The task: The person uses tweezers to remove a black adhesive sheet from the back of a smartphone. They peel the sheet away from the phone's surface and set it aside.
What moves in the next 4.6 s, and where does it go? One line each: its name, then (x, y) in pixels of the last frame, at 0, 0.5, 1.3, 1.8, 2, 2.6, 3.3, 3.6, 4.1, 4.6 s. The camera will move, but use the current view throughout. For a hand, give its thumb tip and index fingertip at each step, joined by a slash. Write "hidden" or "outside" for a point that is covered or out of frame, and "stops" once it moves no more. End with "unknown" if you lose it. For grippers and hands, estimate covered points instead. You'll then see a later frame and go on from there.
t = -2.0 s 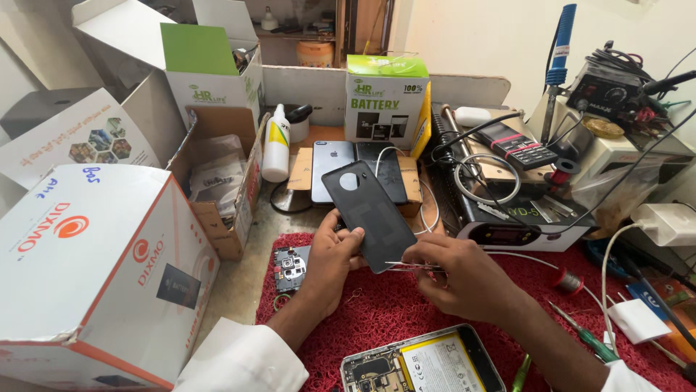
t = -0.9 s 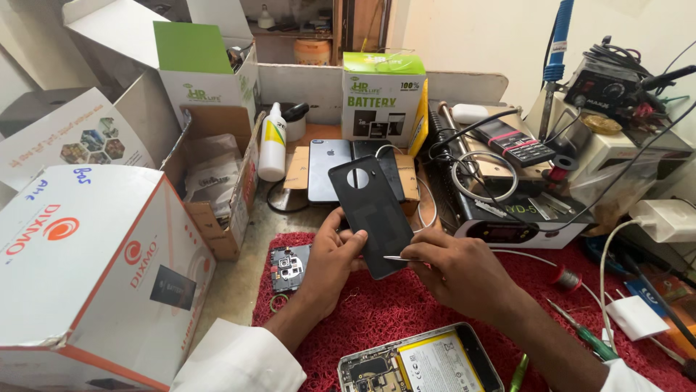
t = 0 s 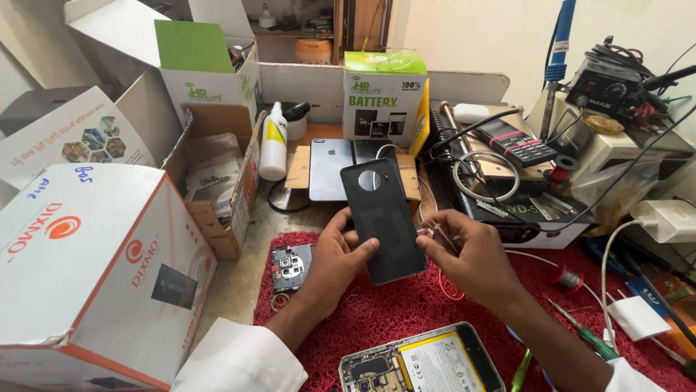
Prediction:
black phone back cover: (383, 221) (391, 225) (402, 297) (407, 317) (406, 320) (401, 334) (399, 326) stops
metal tweezers: (440, 235) (442, 235) (420, 244) (424, 244) (428, 249) (427, 250) (428, 241) (431, 243) (438, 243) (428, 249)
left hand: (376, 242)/(369, 209) (389, 265)/(374, 210) (377, 244)/(385, 226) (391, 263)/(404, 239) (392, 265)/(401, 231) (398, 275)/(400, 228) (399, 260)/(410, 253) (393, 250)/(405, 246) stops
right hand: (422, 241)/(423, 231) (421, 245)/(416, 241) (419, 259)/(413, 241) (417, 251)/(412, 248) (417, 253)/(413, 243) (408, 258)/(401, 251) (414, 249)/(411, 250) (410, 250)/(407, 251) (417, 246)/(415, 245) (420, 254)/(419, 249)

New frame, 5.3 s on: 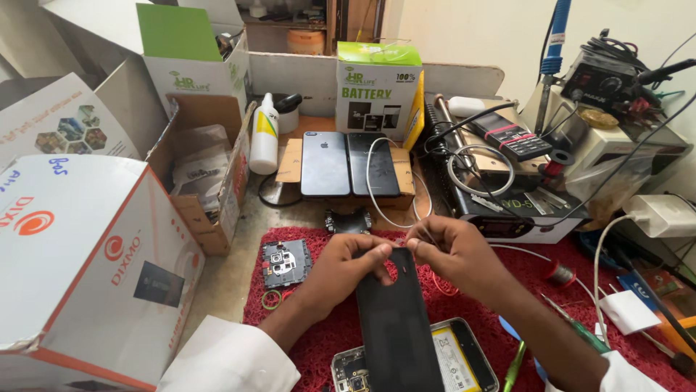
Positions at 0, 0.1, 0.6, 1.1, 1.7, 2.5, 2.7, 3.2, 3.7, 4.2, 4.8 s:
black phone back cover: (397, 327) (401, 314) (403, 314) (405, 317) (406, 317) (401, 316) (401, 317) (401, 319) (398, 324) (394, 317) (394, 318)
metal tweezers: (428, 236) (438, 262) (414, 253) (414, 250) (415, 252) (416, 253) (416, 251) (414, 249) (410, 251) (418, 250) (420, 243)
left hand: (386, 246)/(399, 250) (376, 237)/(392, 242) (371, 232)/(385, 249) (383, 255)/(395, 245) (381, 249)/(395, 244) (378, 250)/(394, 240) (380, 250)/(396, 239) (381, 251)/(397, 240) (380, 254)/(397, 246) (376, 246)/(393, 240) (367, 235)/(389, 237)
right hand: (410, 242)/(406, 243) (415, 248)/(407, 242) (406, 257)/(399, 253) (410, 255)/(404, 256) (410, 259)/(411, 257) (410, 259)/(417, 258) (409, 257)/(417, 259) (412, 255)/(415, 258) (408, 258)/(412, 262) (415, 244)/(411, 252) (418, 249)/(407, 235)

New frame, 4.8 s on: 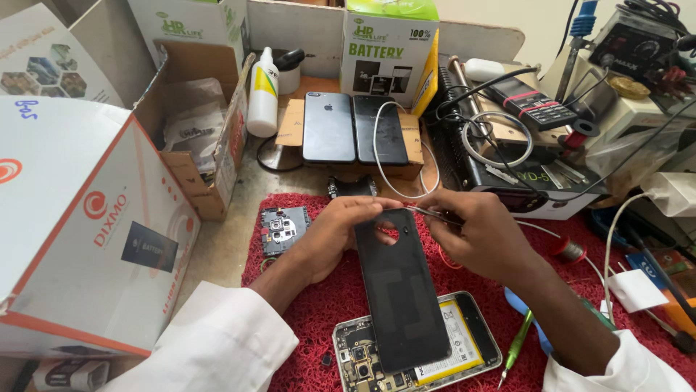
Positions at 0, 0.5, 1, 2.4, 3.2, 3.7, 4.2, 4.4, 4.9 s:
black phone back cover: (401, 291) (400, 296) (406, 305) (410, 310) (410, 309) (410, 308) (399, 218) (402, 214) (401, 205)
metal tweezers: (433, 215) (427, 217) (404, 232) (400, 231) (388, 228) (391, 219) (445, 191) (454, 182) (426, 210)
left hand: (377, 204)/(400, 207) (346, 172)/(405, 212) (359, 179)/(414, 215) (359, 182)/(393, 195) (352, 180)/(391, 193) (364, 187)/(400, 197) (353, 187)/(348, 161) (351, 189)/(354, 167) (346, 186)/(361, 167)
right hand: (430, 221)/(420, 206) (426, 227)/(413, 210) (407, 241)/(398, 227) (398, 239)/(398, 224) (404, 238)/(393, 219) (405, 226)/(399, 213) (428, 200)/(439, 182) (438, 191)/(449, 170) (454, 186)/(456, 176)

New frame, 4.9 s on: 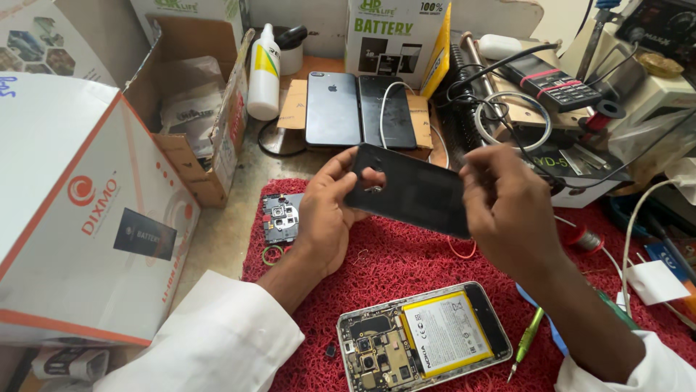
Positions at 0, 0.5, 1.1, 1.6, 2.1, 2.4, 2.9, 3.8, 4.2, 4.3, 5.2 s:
black phone back cover: (409, 193) (420, 208) (415, 204) (416, 200) (412, 199) (411, 200) (413, 198) (412, 202) stops
metal tweezers: (437, 198) (408, 225) (401, 229) (396, 231) (401, 231) (401, 233) (397, 233) (403, 233) (404, 237) (402, 238) (393, 235)
left hand: (351, 172)/(366, 151) (372, 195)/(400, 186) (374, 200)/(402, 192) (375, 201)/(402, 196) (376, 203)/(404, 198) (376, 205)/(404, 199) (376, 206)/(403, 205) stops
right hand: (467, 172)/(469, 161) (410, 236)/(412, 221) (401, 239)/(396, 222) (398, 238)/(393, 224) (402, 240)/(395, 222) (401, 241)/(397, 225) (398, 241)/(396, 227) (399, 241)/(393, 223) (402, 246)/(395, 228) (400, 247)/(395, 230) (394, 244)/(387, 225)

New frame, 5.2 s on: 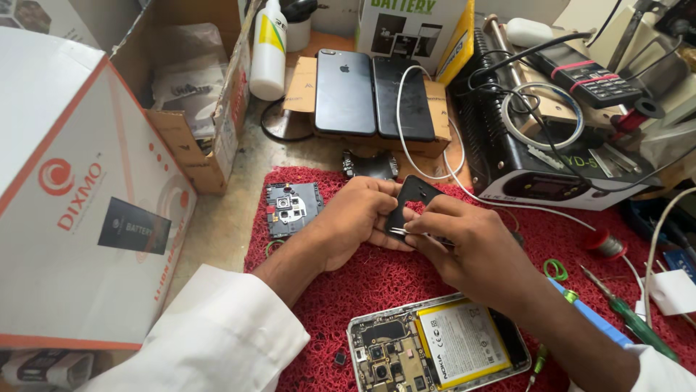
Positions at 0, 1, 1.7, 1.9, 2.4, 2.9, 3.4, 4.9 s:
black phone back cover: (425, 197) (423, 192) (413, 195) (414, 193) (415, 193) (414, 195) (412, 196) (435, 128)
metal tweezers: (411, 233) (414, 222) (407, 220) (407, 220) (410, 219) (410, 226) (409, 228) (494, 181)
left hand: (393, 202)/(420, 204) (395, 191)/(422, 199) (391, 196)/(418, 200) (391, 196)/(419, 199) (391, 198)/(420, 200) (395, 201)/(418, 204) (395, 203)/(419, 208) (365, 150)/(373, 155)
right hand: (411, 242)/(404, 222) (422, 235)/(410, 217) (414, 229)/(405, 213) (414, 230)/(402, 213) (415, 229)/(406, 213) (416, 236)/(400, 220) (416, 238)/(401, 224) (502, 183)/(505, 173)

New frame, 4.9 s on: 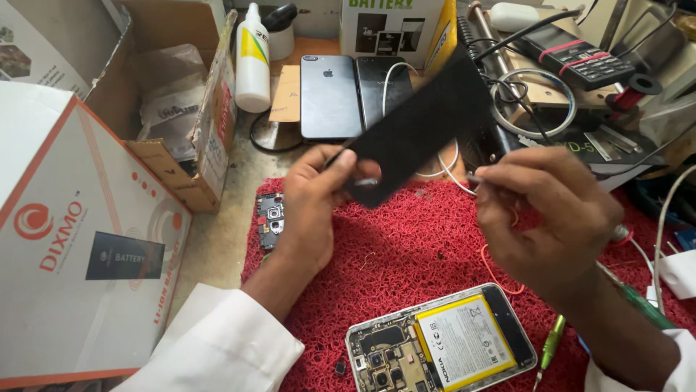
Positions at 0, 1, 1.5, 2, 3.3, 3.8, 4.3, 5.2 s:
black phone back cover: (419, 128) (409, 162) (412, 166) stops
metal tweezers: (478, 180) (431, 224) (436, 232) (435, 233) (431, 235) (433, 235) stops
left hand: (351, 156)/(359, 161) (375, 191)/(388, 168) (374, 192)/(383, 165) (375, 195)/(383, 167) stops
right hand: (487, 181)/(488, 171) (441, 235)/(425, 224) (428, 243)/(416, 233) (433, 246)/(422, 235) (424, 245)/(417, 235) (424, 246)/(419, 234) (423, 245)/(424, 234) (428, 248)/(423, 235)

